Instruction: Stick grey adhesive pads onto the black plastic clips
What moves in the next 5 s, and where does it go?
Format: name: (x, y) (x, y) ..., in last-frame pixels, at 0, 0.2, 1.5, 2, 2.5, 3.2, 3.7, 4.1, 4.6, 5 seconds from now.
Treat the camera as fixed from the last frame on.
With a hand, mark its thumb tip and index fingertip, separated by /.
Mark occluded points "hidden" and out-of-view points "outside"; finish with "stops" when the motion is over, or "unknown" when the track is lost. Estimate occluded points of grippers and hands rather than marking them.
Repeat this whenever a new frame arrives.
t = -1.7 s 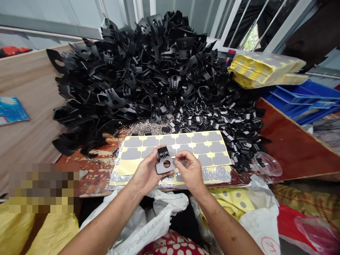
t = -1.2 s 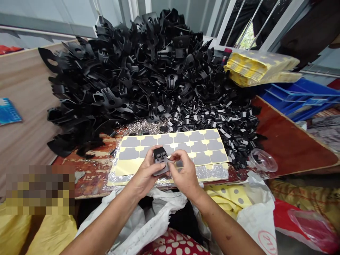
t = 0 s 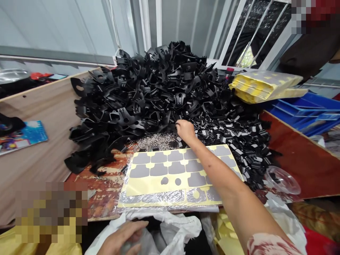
black plastic clip: (175, 128) (173, 132) (159, 163) (159, 167) (162, 180) (160, 183) (153, 214) hidden hidden hidden
black plastic clip: hidden hidden hidden hidden hidden hidden hidden (176, 131) (148, 177) (142, 169)
grey adhesive pad: (176, 167) (176, 167) (176, 169) (181, 180) (165, 188) (163, 194) hidden hidden hidden hidden

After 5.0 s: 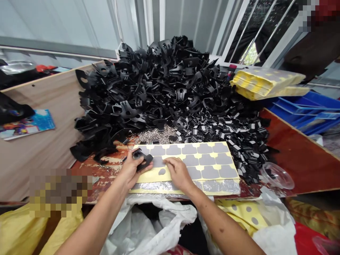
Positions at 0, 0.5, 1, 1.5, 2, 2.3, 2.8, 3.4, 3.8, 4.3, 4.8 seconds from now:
yellow backing sheet of grey pads: (182, 162) (182, 162) (182, 162) (182, 162) (182, 162) (182, 162) (182, 162) (168, 174) (173, 174) (175, 174) (176, 177)
black plastic clip: (142, 159) (141, 160) (152, 170) (150, 170) (146, 172) (150, 166) (152, 167) hidden hidden hidden hidden
black plastic clip: hidden hidden hidden hidden hidden hidden hidden hidden hidden (159, 127) (153, 165)
grey adhesive pad: (159, 161) (162, 171) (153, 178) (151, 177) (151, 176) (153, 172) (153, 174) hidden hidden hidden hidden
grey adhesive pad: (174, 149) (174, 149) (174, 149) (174, 149) (174, 149) (174, 149) (174, 149) (174, 149) (164, 162) (168, 160) (169, 160)
left hand: (145, 158)/(138, 149) (145, 158)/(139, 151) (145, 160)/(152, 157) (149, 167)/(151, 158) unknown
right hand: (168, 163)/(162, 162) (175, 168)/(174, 163) (163, 169)/(164, 165) (164, 171)/(161, 169) (162, 172)/(166, 163) (160, 165)/(158, 164) (159, 174)/(158, 173) (160, 174)/(156, 166) (177, 170)/(168, 159) (162, 131)/(156, 133) (176, 160)/(172, 158)

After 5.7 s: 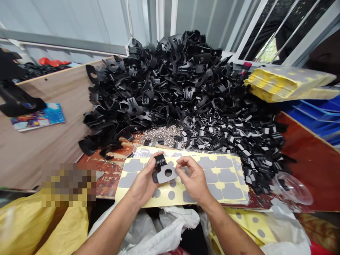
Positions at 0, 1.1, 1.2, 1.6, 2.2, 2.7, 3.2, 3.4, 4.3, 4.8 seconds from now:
black plastic clip: (163, 168) (161, 169) (160, 170) (159, 170) (158, 170) (144, 221) hidden hidden hidden hidden
black plastic clip: hidden hidden hidden hidden hidden hidden (186, 119) (159, 172) (131, 163) (146, 177)
grey adhesive pad: (167, 173) (163, 176) (164, 175) (161, 176) (160, 179) hidden hidden hidden hidden hidden
grey adhesive pad: (147, 163) (147, 163) (147, 163) (147, 163) (147, 163) (147, 163) (147, 163) (147, 163) (144, 191) (138, 189)
left hand: (155, 158)/(160, 154) (154, 160)/(161, 156) (153, 160)/(161, 157) (153, 159)/(161, 156) (165, 170)/(159, 159) (144, 216)/(149, 200) unknown
right hand: (178, 169)/(177, 164) (172, 170)/(174, 166) (173, 170)/(174, 166) (170, 171)/(171, 167) (169, 175)/(167, 172) (181, 165)/(186, 163) (189, 119)/(185, 115) (161, 158)/(151, 155) (164, 180)/(161, 177) (160, 176)/(155, 174)

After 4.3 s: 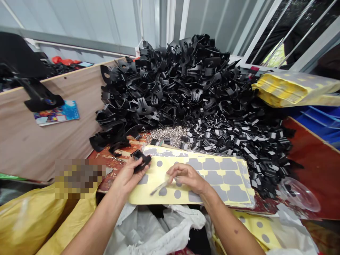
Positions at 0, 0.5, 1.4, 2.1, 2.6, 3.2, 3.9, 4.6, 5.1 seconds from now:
black plastic clip: (141, 161) (157, 174) (154, 181) (140, 185) (138, 181) (128, 180) (124, 217) hidden hidden
black plastic clip: hidden hidden hidden hidden hidden hidden hidden (125, 147) (141, 171)
grey adhesive pad: (160, 187) (159, 182) (157, 190) (148, 187) (148, 183) (138, 182) hidden hidden hidden
left hand: (144, 160)/(138, 156) (149, 163)/(158, 160) (160, 180)/(153, 169) (150, 179)/(139, 174) (149, 176)/(136, 171) (141, 175)/(127, 168) (125, 219)/(134, 199) (112, 180)/(109, 168) (145, 167)/(144, 156)
right hand: (174, 179)/(171, 176) (170, 175)/(166, 173) (167, 184)/(164, 172) (160, 181)/(155, 183) (157, 177)/(156, 181) (173, 179)/(173, 167) (142, 191)/(134, 194) (135, 143)/(132, 143) (152, 175)/(149, 168)

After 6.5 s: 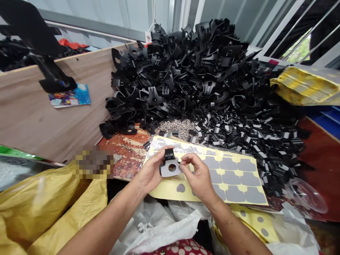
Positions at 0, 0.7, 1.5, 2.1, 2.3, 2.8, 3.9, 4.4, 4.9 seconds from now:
yellow backing sheet of grey pads: (205, 177) (205, 177) (205, 177) (207, 171) (213, 169) (216, 171) (218, 189) (216, 186) (216, 185)
black plastic clip: (170, 161) (169, 163) (168, 162) (160, 211) hidden hidden hidden hidden hidden
black plastic clip: hidden hidden hidden hidden hidden (146, 122) (162, 162) (170, 186) (164, 181)
grey adhesive pad: (151, 154) (151, 154) (151, 154) (151, 154) (151, 154) (151, 154) hidden (166, 159) (158, 154)
left hand: (166, 149)/(171, 149) (166, 153)/(172, 151) (174, 166)/(169, 152) (145, 216)/(166, 197) (144, 195)/(156, 187) (149, 127)/(144, 115) (164, 162)/(159, 146) (163, 188)/(179, 172) (168, 178)/(169, 169)
right hand: (183, 164)/(183, 160) (180, 167)/(178, 165) (178, 169)/(175, 165) (190, 169)/(188, 158) (196, 168)/(194, 158) (199, 168)/(197, 159) (173, 159)/(167, 147) (180, 163)/(172, 163) (175, 169)/(176, 156)

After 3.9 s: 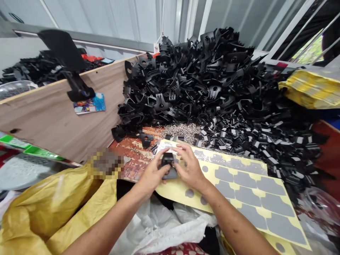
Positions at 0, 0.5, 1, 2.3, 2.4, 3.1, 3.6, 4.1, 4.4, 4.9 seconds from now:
yellow backing sheet of grey pads: (226, 194) (224, 192) (223, 190) (223, 190) (223, 190) (223, 190) (211, 182) (182, 167) stops
black plastic clip: (169, 164) (176, 189) (171, 184) (169, 169) (169, 169) (164, 169) (157, 220) hidden hidden hidden
black plastic clip: (146, 140) (146, 140) (146, 140) (146, 140) (146, 140) (146, 140) (146, 140) (146, 140) (142, 137) (181, 158)
grey adhesive pad: hidden (173, 162) (169, 156) (170, 176) (170, 175) (168, 178) hidden hidden hidden hidden
left hand: (171, 165)/(166, 149) (170, 191)/(185, 175) (174, 181)/(176, 172) (163, 158)/(171, 154) (163, 158)/(171, 154) (175, 170)/(165, 159) (155, 227)/(169, 201) (166, 201)/(173, 191) (176, 195)/(181, 191) (185, 154)/(180, 143)
right hand: (180, 162)/(174, 150) (186, 166)/(179, 166) (182, 171)/(183, 159) (180, 170)/(180, 168) (180, 170)/(180, 169) (177, 176)/(172, 171) (191, 188)/(183, 172) (158, 153)/(153, 147) (146, 137)/(140, 136) (199, 171)/(198, 166)

